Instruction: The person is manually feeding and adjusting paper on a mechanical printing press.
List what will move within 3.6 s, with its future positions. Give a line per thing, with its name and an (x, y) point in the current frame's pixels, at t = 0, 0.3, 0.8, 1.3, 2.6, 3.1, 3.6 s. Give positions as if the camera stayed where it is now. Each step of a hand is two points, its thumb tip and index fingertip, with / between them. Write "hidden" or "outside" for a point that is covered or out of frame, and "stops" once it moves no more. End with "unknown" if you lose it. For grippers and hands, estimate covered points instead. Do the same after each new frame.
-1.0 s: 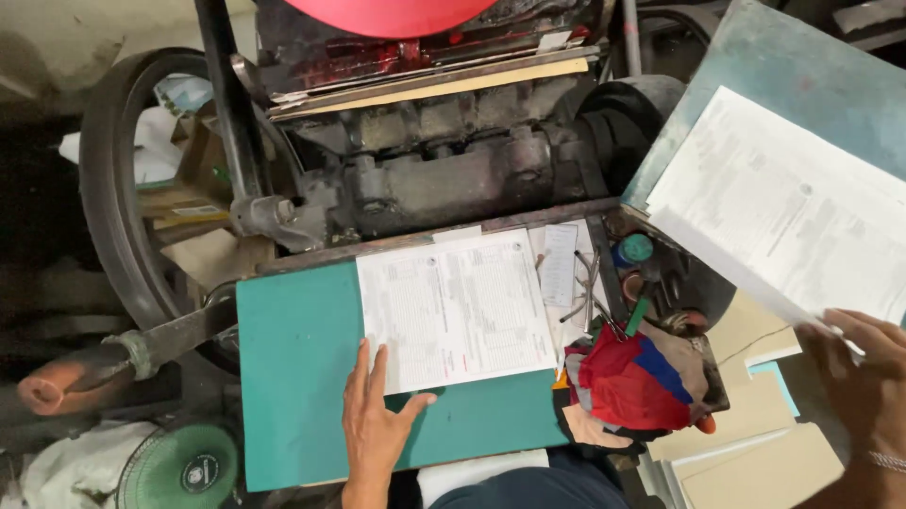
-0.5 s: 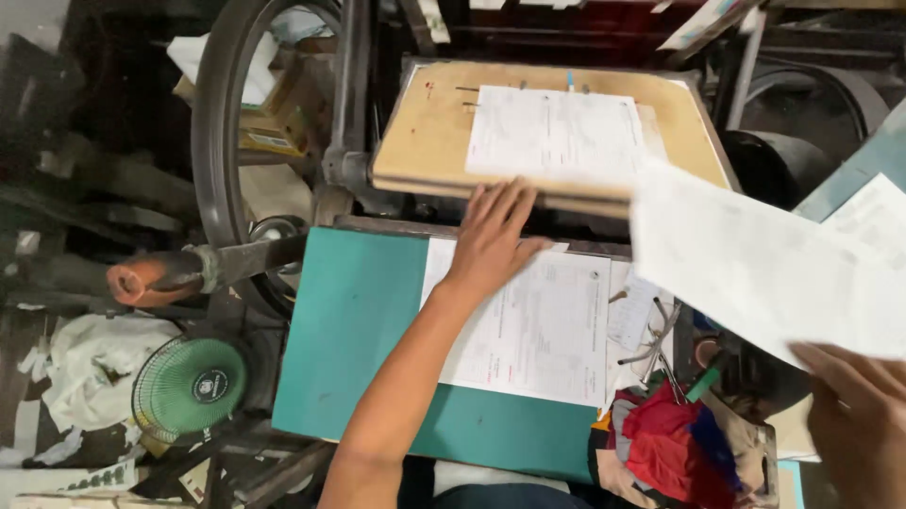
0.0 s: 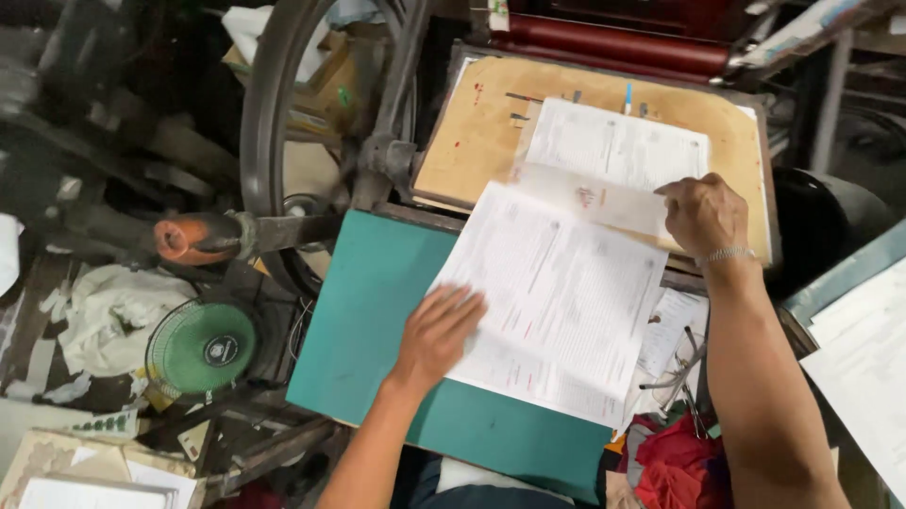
white printed form sheet: (549, 300) (528, 338) (554, 334) (554, 334) hidden hidden hidden
white printed form sheet: (612, 163) (602, 159) hidden hidden (536, 334) (561, 334) (561, 334)
white printed form sheet: hidden hidden outside (882, 395) hidden hidden (622, 160)
white printed form sheet: hidden hidden hidden hidden outside outside (845, 341)
left hand: (466, 316)/(484, 302) (469, 402)/(445, 332) (485, 399)/(456, 336) (532, 331)/(515, 284) (478, 404)/(456, 339) (489, 401)/(461, 327) (594, 258)/(583, 201)
right hand: (675, 201)/(661, 194) (629, 230)/(640, 202) outside outside/(878, 504) (795, 396)/(855, 386) outside (859, 476)/(896, 432)

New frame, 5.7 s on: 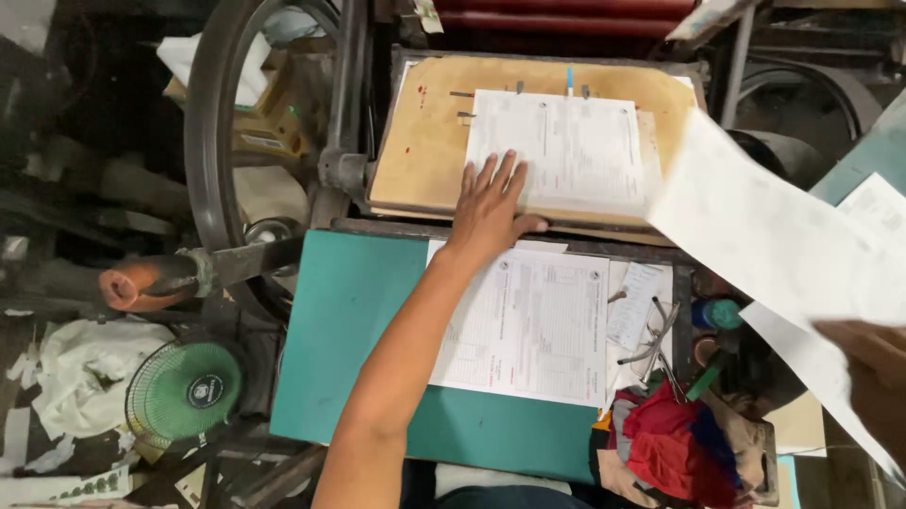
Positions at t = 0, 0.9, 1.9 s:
white printed form sheet: (555, 153) (498, 324) (520, 339)
white printed form sheet: (779, 240) hidden (548, 157)
white printed form sheet: (875, 212) (875, 212) (720, 256)
left hand: (544, 220)/(522, 163) (452, 406)/(415, 343) (548, 235)/(527, 176)
right hand: (875, 329)/(860, 319) (685, 301)/(701, 251) (787, 339)/(771, 332)

